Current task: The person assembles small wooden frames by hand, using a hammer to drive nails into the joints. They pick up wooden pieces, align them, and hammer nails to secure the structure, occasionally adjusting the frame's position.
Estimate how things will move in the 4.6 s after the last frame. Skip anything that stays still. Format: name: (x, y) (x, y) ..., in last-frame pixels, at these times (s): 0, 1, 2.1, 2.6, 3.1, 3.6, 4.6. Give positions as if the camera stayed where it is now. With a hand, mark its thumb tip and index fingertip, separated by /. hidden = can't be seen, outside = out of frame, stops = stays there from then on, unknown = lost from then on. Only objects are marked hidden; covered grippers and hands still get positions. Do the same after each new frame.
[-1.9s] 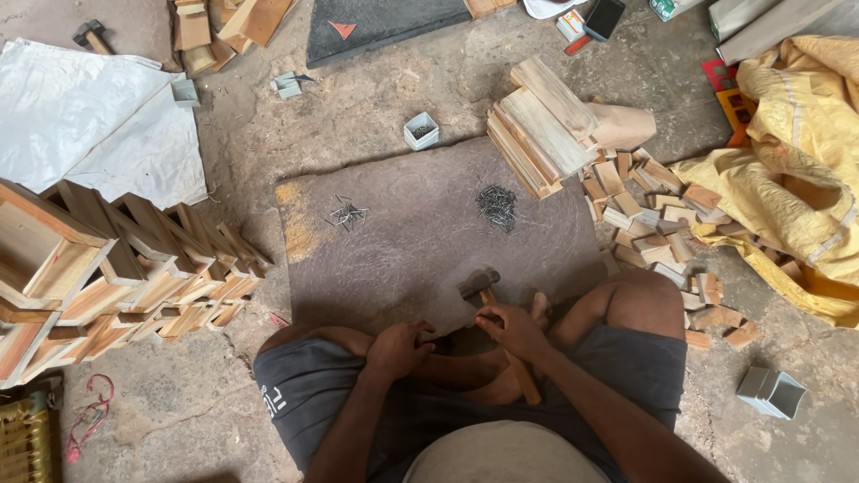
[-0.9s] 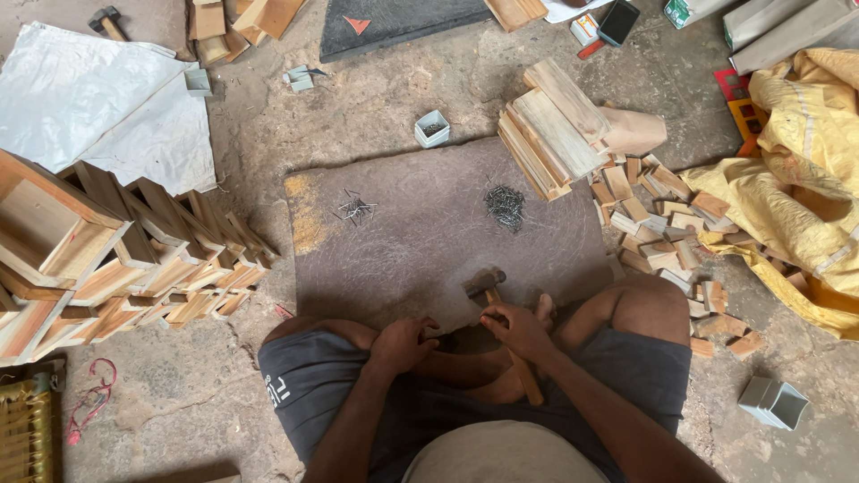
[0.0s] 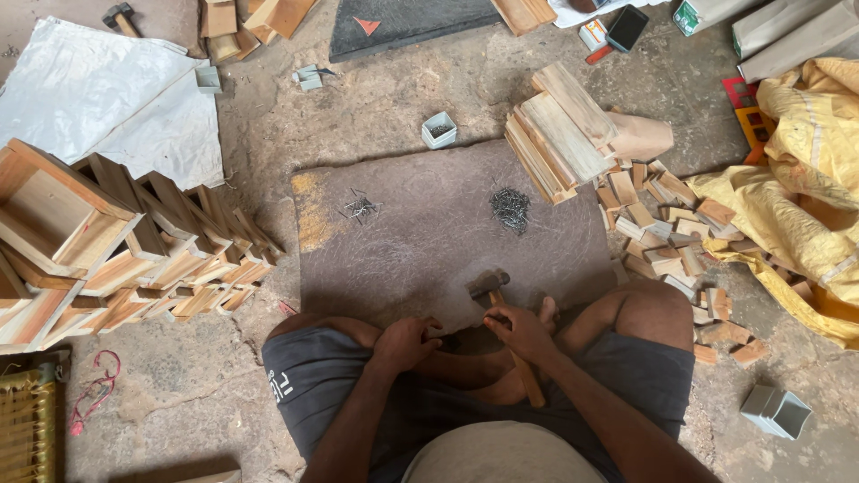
left hand: (438, 343)/(438, 326) (438, 343)/(437, 326) (438, 342)/(437, 325) (438, 343)/(436, 325) (435, 284)/(433, 262) (438, 287)/(439, 260) (435, 297)/(435, 273)
right hand: (486, 322)/(485, 318) (486, 322)/(486, 318) (488, 322)/(489, 312) (488, 319)/(491, 311) (498, 321)/(506, 289) (491, 302)/(500, 288) (484, 302)/(496, 288)

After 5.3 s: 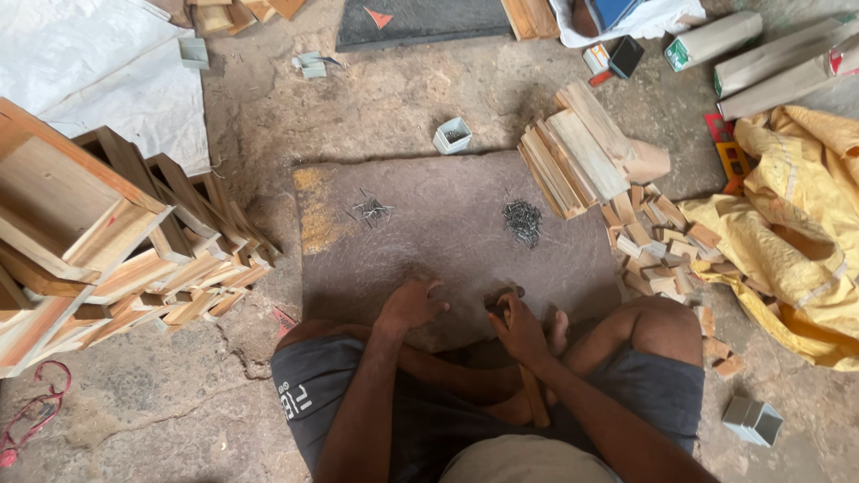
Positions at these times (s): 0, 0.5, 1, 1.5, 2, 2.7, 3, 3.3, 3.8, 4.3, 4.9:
long wooden plank with nails: hidden outside outside outside outside (555, 218) (456, 310) (376, 326) (369, 323) (361, 341) (367, 344)
short pale wooden plank: (587, 153) (587, 153) (587, 153) (587, 153) (587, 153) (587, 153) (587, 153) (564, 151) (557, 282) (716, 316) (698, 178)
left hand: (445, 308)/(441, 283) (443, 306)/(440, 282) (444, 305)/(439, 279) (442, 302)/(438, 278) (443, 289)/(435, 268) (437, 269)/(430, 240) (439, 304)/(460, 294) (355, 311)/(384, 300) (346, 306)/(374, 296) (337, 320)/(368, 316) (343, 320)/(367, 300)
right hand: (490, 316)/(502, 301) (489, 312)/(502, 298) (489, 310)/(501, 295) (489, 310)/(500, 293) (597, 192)/(605, 158) (556, 253)/(526, 214) (504, 254)/(509, 223) (570, 186)/(596, 168) (568, 268)/(528, 266) (674, 394)/(609, 269) (804, 206)/outside

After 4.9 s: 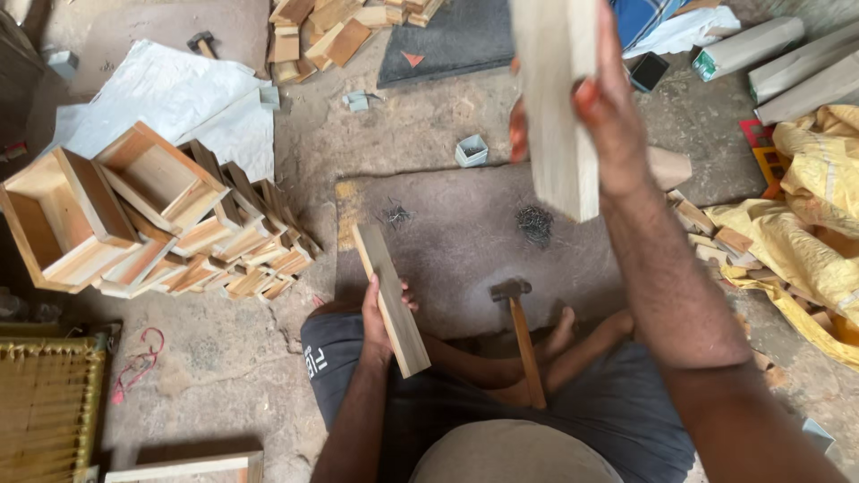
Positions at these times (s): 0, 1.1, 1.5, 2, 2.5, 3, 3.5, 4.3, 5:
long wooden plank with nails: (391, 298) (394, 298) (393, 301) (403, 301) (396, 303) (396, 299) (424, 276) (337, 240) (376, 254)
short pale wooden plank: (560, 101) (497, 268) (494, 257) (442, 272) (414, 306) (413, 300) (447, 291) (496, 242) (506, 266)
left hand: (372, 274)/(394, 263) (375, 273)/(397, 260) (374, 275)/(393, 260) (381, 275)/(414, 275) (392, 270)/(412, 278) (386, 271)/(416, 278) (431, 263)/(430, 253) (286, 197)/(328, 196) (325, 198)/(357, 205)
right hand: (582, 94)/outside (492, 287)/(533, 219) (505, 281)/(528, 239) (472, 310)/(470, 311) (471, 368)/(493, 282) (447, 284)/(461, 239) (449, 314)/(458, 286) (498, 263)/(490, 240) (507, 266)/(497, 253)

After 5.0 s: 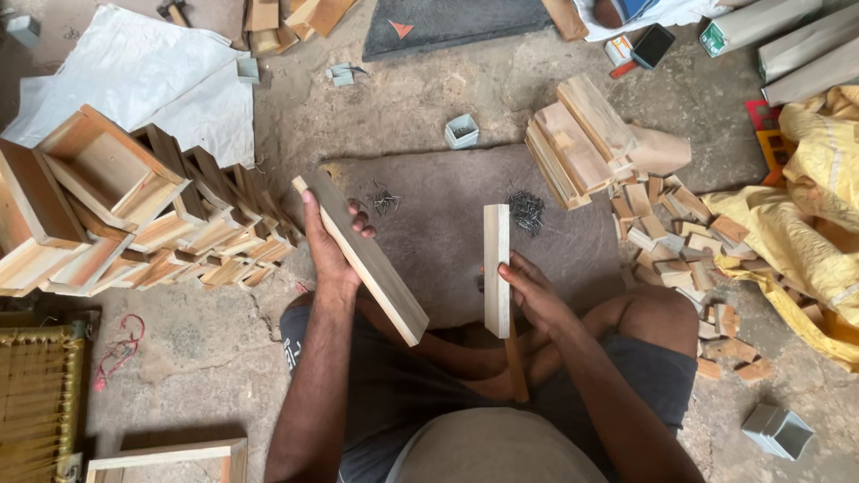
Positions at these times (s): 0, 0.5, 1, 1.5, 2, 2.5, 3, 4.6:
wooden-handled hammer: (514, 349) (514, 349) (514, 349) (514, 349) (522, 331) (555, 275) (643, 314) (519, 361)
long wooden plank with nails: (361, 258) (349, 236) (374, 259) (383, 268) (374, 272) (375, 254) (372, 254) (457, 302)
short pale wooden plank: (497, 270) (479, 270) (464, 263) (472, 265) (463, 269) hidden hidden (389, 245)
long pale wooden plank: (597, 114) (597, 114) hidden hidden hidden hidden hidden (576, 123)
left hand: (302, 202)/(339, 207) (293, 175)/(345, 168) (457, 282)/(446, 230) (459, 283)/(442, 238) (454, 284)/(437, 242) (459, 274)/(442, 228) (459, 273)/(444, 224) (392, 289)/(395, 300)
right hand: (498, 270)/(488, 255) (482, 280)/(483, 245) (453, 285)/(454, 243) (454, 287)/(455, 241) (514, 353)/(514, 355) (543, 319)/(541, 303) (600, 311)/(570, 298) (582, 142)/(573, 119)

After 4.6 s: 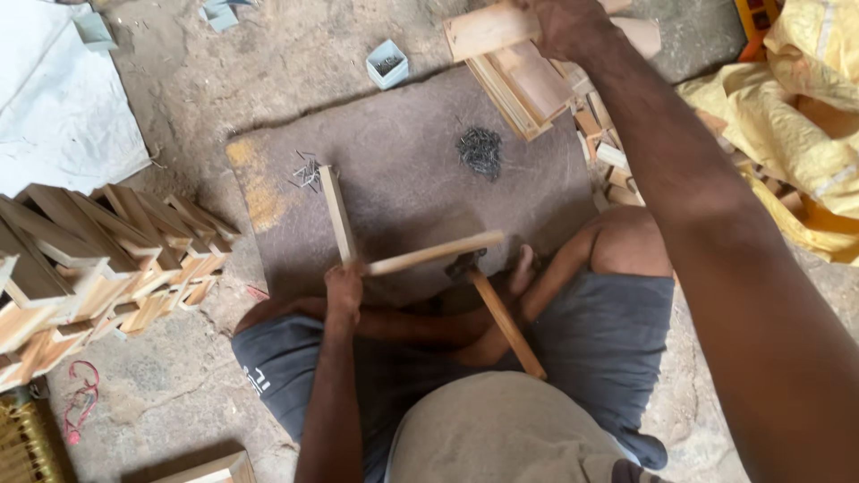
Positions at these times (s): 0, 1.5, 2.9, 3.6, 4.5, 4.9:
long wooden plank with nails: (429, 254) (405, 277) (147, 311) (267, 280) (303, 277) (303, 295)
short pale wooden plank: (337, 215) (348, 235) (351, 297) hidden hidden hidden
short tan wooden plank: hidden (463, 220) (505, 242) (432, 238) stops
long pale wooden plank: (530, 20) (698, 208) stops
left hand: (355, 260)/(361, 269) (476, 256)/(466, 220) (79, 253)/(84, 203) (384, 236)/(314, 141) (417, 267)/(378, 190) (411, 262)/(362, 175)
right hand: (541, 37)/(526, 5) (504, 234)/(474, 233) (506, 249)/(498, 227) (434, 264)/(429, 210) stops

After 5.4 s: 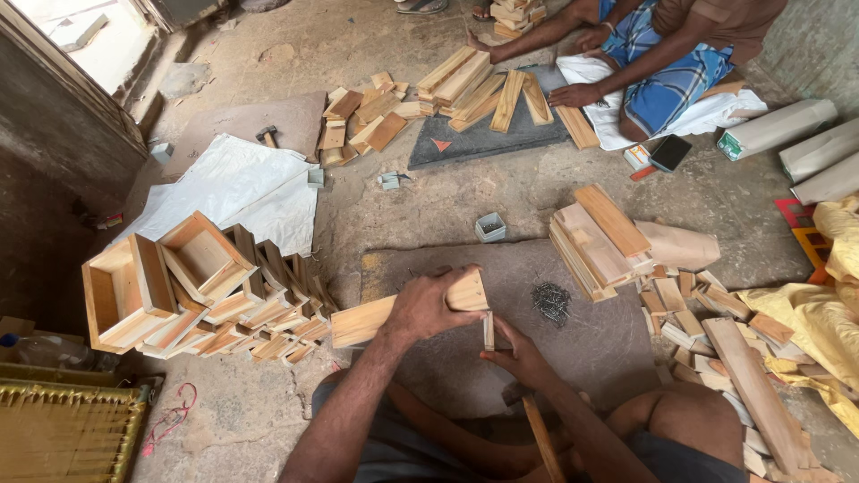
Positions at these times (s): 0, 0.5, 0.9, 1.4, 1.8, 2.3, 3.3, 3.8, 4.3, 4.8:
long wooden plank with nails: (407, 310) (408, 318) (410, 317) (412, 318) (415, 319) (415, 319) (415, 323) (415, 322) (418, 333) (416, 323)
left hand: (483, 322)/(474, 268) (485, 333)/(480, 283) (486, 333)/(478, 285) (484, 333)/(477, 287) (487, 335)/(481, 288) (488, 337)/(480, 291) (485, 342)/(481, 295) (486, 342)/(483, 296) (492, 358)/(486, 300) (487, 346)/(485, 299)

